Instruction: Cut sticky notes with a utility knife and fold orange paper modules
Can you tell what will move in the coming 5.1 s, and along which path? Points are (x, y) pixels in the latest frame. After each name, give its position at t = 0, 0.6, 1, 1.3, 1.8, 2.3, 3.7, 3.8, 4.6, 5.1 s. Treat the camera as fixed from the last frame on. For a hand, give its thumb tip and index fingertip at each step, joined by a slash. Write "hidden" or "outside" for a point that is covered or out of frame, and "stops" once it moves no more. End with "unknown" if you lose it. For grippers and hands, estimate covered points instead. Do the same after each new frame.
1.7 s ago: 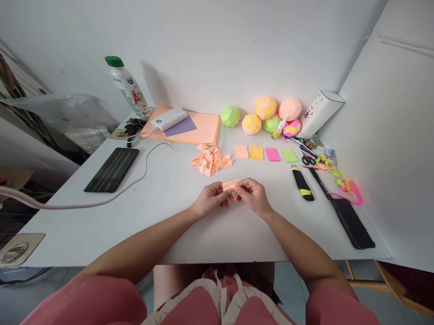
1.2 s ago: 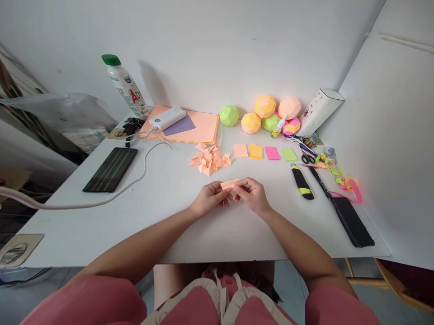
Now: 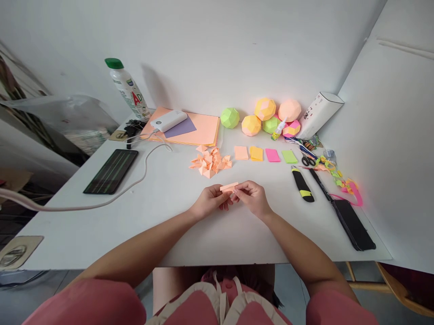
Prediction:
left hand: (232, 192)/(228, 197) (232, 193)/(227, 197) (231, 200)/(229, 200) (231, 194)/(225, 197) (231, 199)/(229, 199) (230, 199)/(229, 199) (225, 185)/(221, 185) (226, 186)/(227, 184) (231, 192)/(227, 189) (227, 190)/(233, 186)
right hand: (235, 190)/(236, 191) (234, 194)/(236, 179) (235, 198)/(233, 184) (243, 188)/(243, 176) (235, 198)/(232, 184) (238, 194)/(236, 181) (239, 194)/(231, 185) (238, 193)/(230, 185) (236, 193)/(242, 200) (233, 192)/(233, 195)

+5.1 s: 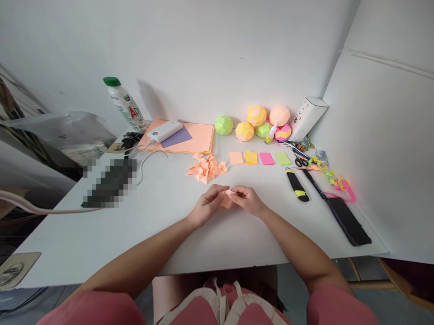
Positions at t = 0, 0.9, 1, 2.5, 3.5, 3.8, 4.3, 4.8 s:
left hand: (223, 194)/(229, 190) (227, 198)/(233, 194) (227, 198)/(233, 195) (225, 195)/(225, 201) (227, 194)/(226, 196) (227, 195)/(224, 198) stops

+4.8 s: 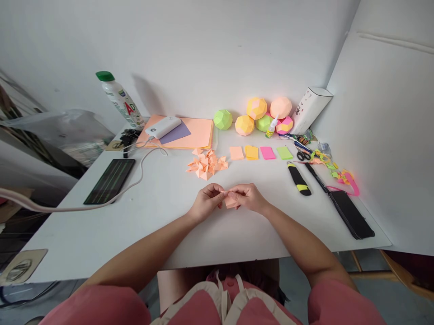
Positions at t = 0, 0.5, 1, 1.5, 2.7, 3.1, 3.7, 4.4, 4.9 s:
small peach-orange folding paper: (231, 200) (232, 198) (232, 201) (229, 198) (229, 199) (228, 193) stops
left hand: (228, 192)/(223, 195) (220, 187)/(219, 189) (225, 195)/(222, 197) (225, 193)/(222, 196) (224, 193)/(220, 196) (224, 189)/(222, 186) (223, 191)/(217, 187) (226, 193)/(225, 183) (226, 194)/(227, 186)
right hand: (229, 195)/(227, 198) (230, 193)/(230, 197) (231, 196)/(230, 200) (231, 194)/(232, 197) (230, 193)/(232, 197) (232, 189)/(229, 190) (230, 192)/(227, 183) (230, 192)/(234, 195) (231, 192)/(233, 198)

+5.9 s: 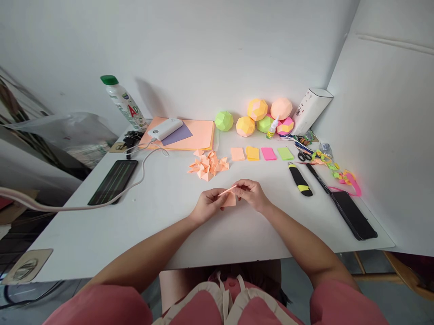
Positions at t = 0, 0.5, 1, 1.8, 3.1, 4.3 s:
left hand: (228, 195)/(231, 197) (228, 195)/(231, 197) (228, 195)/(231, 197) (228, 192)/(227, 197) (227, 195)/(224, 197) (224, 194)/(222, 197)

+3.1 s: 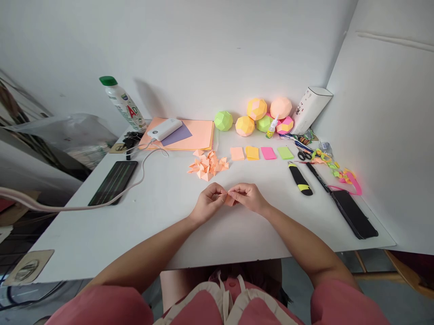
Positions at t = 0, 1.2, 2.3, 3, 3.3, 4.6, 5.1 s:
small peach-orange folding paper: (229, 200) (229, 197) (232, 196) (230, 187) (229, 185) (232, 190) (232, 196)
left hand: (226, 194)/(224, 197) (224, 194)/(221, 197) (224, 194)/(221, 197) (220, 188)/(218, 191) (223, 188)/(221, 192) (229, 191)/(226, 195) (233, 199)/(230, 206)
right hand: (230, 194)/(228, 197) (235, 191)/(237, 194) (237, 190)/(239, 193) (241, 180)/(241, 181) (232, 187)/(236, 193) stops

